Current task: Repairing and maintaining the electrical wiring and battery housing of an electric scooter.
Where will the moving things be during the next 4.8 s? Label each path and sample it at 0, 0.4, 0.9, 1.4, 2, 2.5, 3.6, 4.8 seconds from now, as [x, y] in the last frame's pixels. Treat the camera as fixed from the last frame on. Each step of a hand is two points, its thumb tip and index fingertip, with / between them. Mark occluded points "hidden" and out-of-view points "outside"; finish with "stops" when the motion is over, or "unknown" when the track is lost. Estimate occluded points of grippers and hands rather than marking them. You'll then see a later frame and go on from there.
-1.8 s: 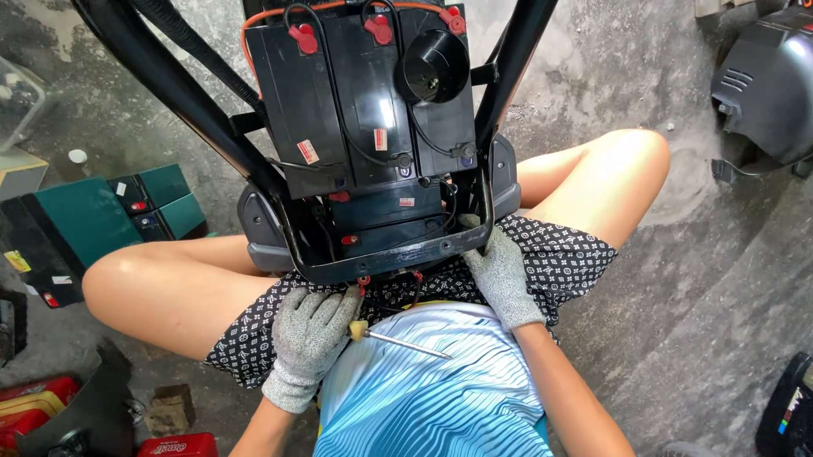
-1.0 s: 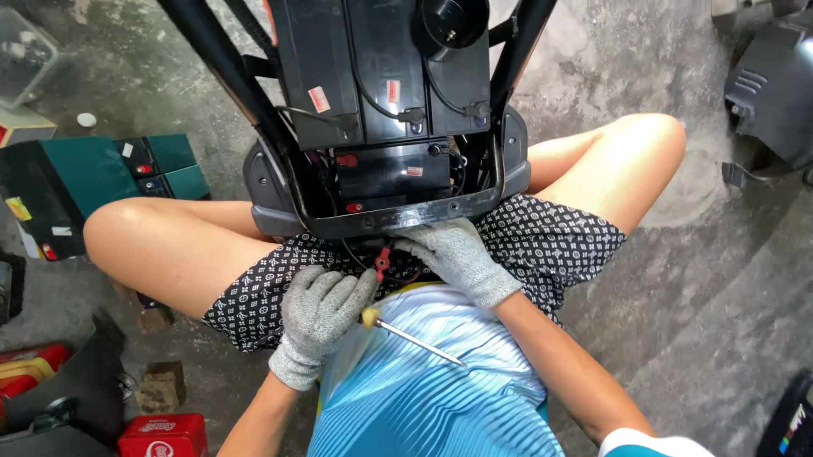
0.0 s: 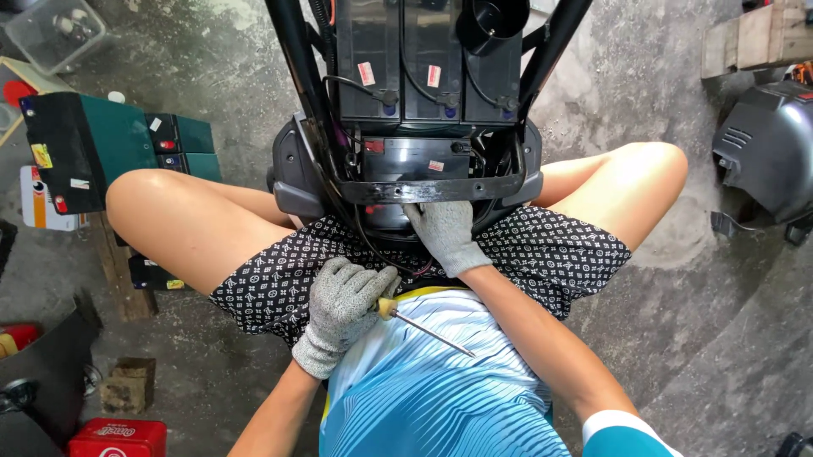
yellow and black screwdriver: [387, 307] [384, 306] [386, 304] [384, 303] [329, 263] [412, 77] hidden [434, 21]
left hand: [399, 293]/[392, 272] [394, 292]/[387, 270] [393, 287]/[388, 270] [395, 289]/[389, 269] [366, 233]/[355, 213] [468, 51]/[433, 69] [496, 15]/[490, 22] [567, 35]/[566, 21]

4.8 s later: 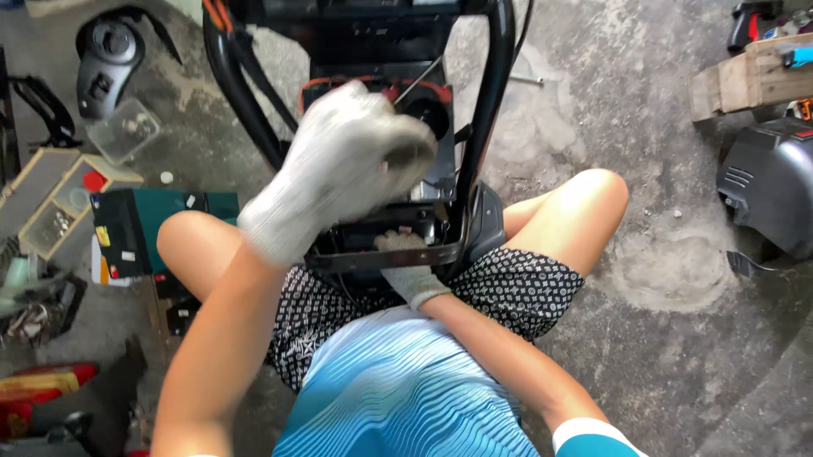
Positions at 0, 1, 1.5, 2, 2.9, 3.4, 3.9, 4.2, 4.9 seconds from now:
right hand: [370, 254]/[382, 250] [391, 289]/[384, 271] [402, 282]/[361, 263] [397, 282]/[376, 264] [397, 282]/[387, 268] [385, 280]/[386, 274] [388, 277]/[387, 273] [388, 277]/[385, 270] [382, 281]/[386, 276]

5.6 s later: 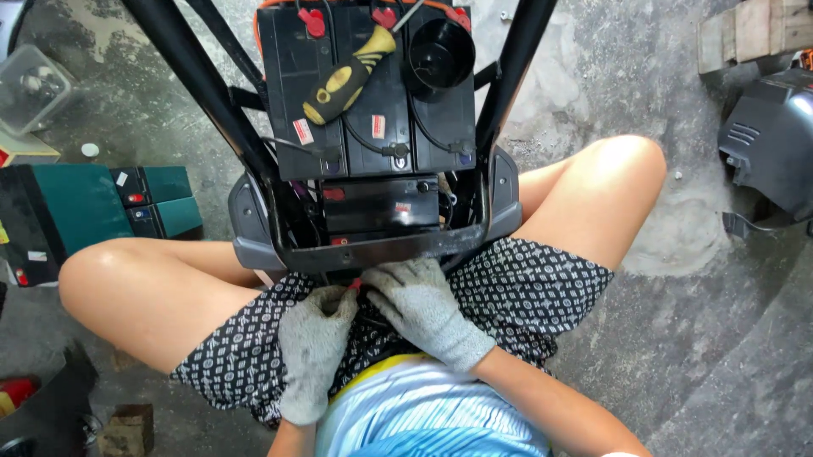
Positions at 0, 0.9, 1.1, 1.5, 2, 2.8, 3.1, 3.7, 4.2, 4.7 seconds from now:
black cable with red terminal cap: [356, 286] [373, 296] [373, 294] [361, 284] hidden hidden hidden hidden hidden hidden
left hand: [351, 295]/[343, 294] [371, 305]/[368, 312] [372, 301]/[367, 308] [359, 291]/[356, 299] [333, 269]/[318, 276] [310, 318]/[302, 318] [318, 306]/[311, 304] [352, 305]/[343, 293] [351, 302]/[339, 300] [333, 283]/[336, 275]
right hand: [372, 296]/[370, 273] [392, 358]/[390, 344] [392, 358]/[389, 344] [393, 346]/[388, 329] [404, 307]/[404, 301] [448, 266]/[446, 254] [443, 261]/[442, 253] [444, 265]/[442, 251] [444, 272]/[443, 253] [407, 259]/[408, 231]

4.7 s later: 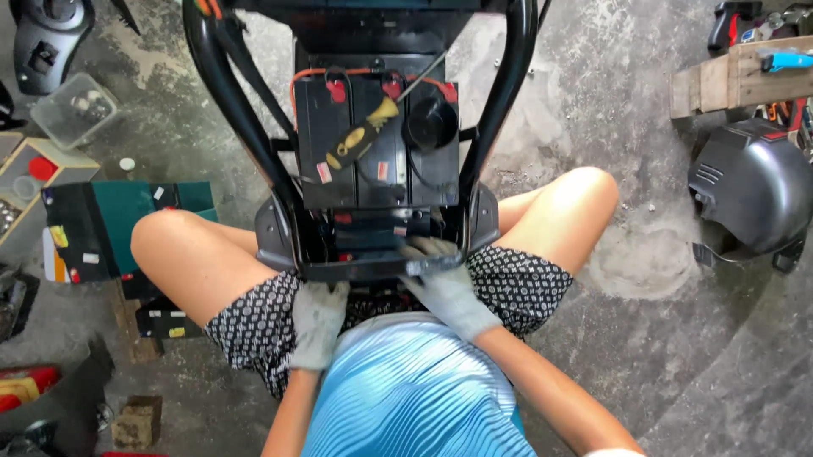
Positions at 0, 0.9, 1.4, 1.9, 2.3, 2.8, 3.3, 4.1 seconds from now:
yellow and black screwdriver: [384, 113] [384, 113] [305, 155] [297, 334] [313, 315] [317, 308] [324, 306] hidden
left hand: [339, 291]/[342, 285] [346, 186]/[306, 138] [271, 198]/[249, 176] [282, 354]/[263, 340] [305, 334]/[287, 320] [312, 330]/[293, 311] [309, 340]/[312, 301] [341, 331]/[343, 304]
right hand: [403, 275]/[404, 252] [371, 255]/[367, 253] [372, 253]/[367, 252] [372, 254]/[368, 249] [371, 255]/[366, 248] [370, 256]/[366, 250] [366, 255]/[363, 250] [362, 257]/[362, 248]

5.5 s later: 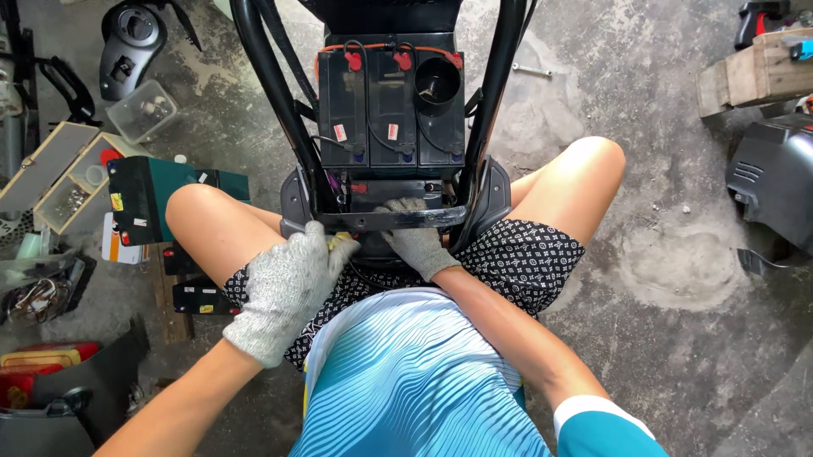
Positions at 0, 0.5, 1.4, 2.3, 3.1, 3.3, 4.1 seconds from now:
left hand: [354, 251]/[322, 238] [345, 244]/[313, 243] [335, 256]/[333, 231] [346, 255]/[342, 227] [361, 244]/[341, 219] [338, 257]/[337, 236] [349, 239]/[320, 257]
right hand: [383, 233]/[379, 215] [383, 281]/[401, 234] [388, 269]/[408, 222] [375, 256]/[378, 229] [378, 253]/[375, 221] stops

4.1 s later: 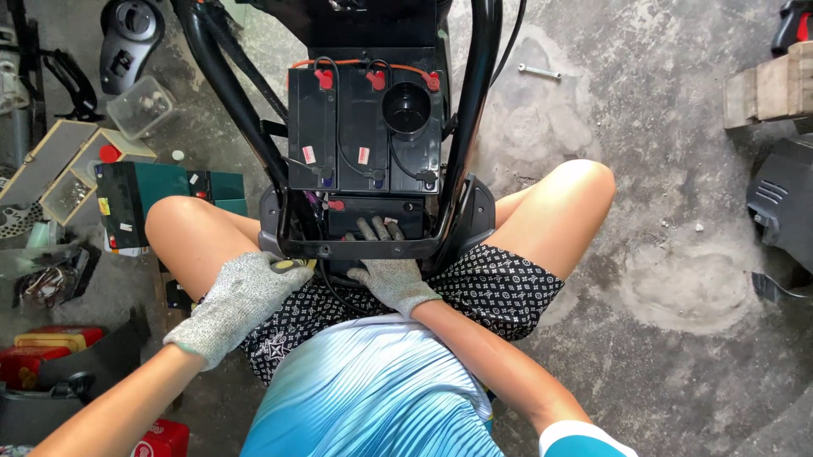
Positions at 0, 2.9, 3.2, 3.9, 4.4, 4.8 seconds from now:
yellow and black screwdriver: [302, 264] hidden hidden [284, 266] [297, 268] [295, 266]
right hand: [350, 276]/[349, 236] outside outside [383, 361]/[378, 336] [356, 271]/[349, 234] [348, 269]/[347, 231]

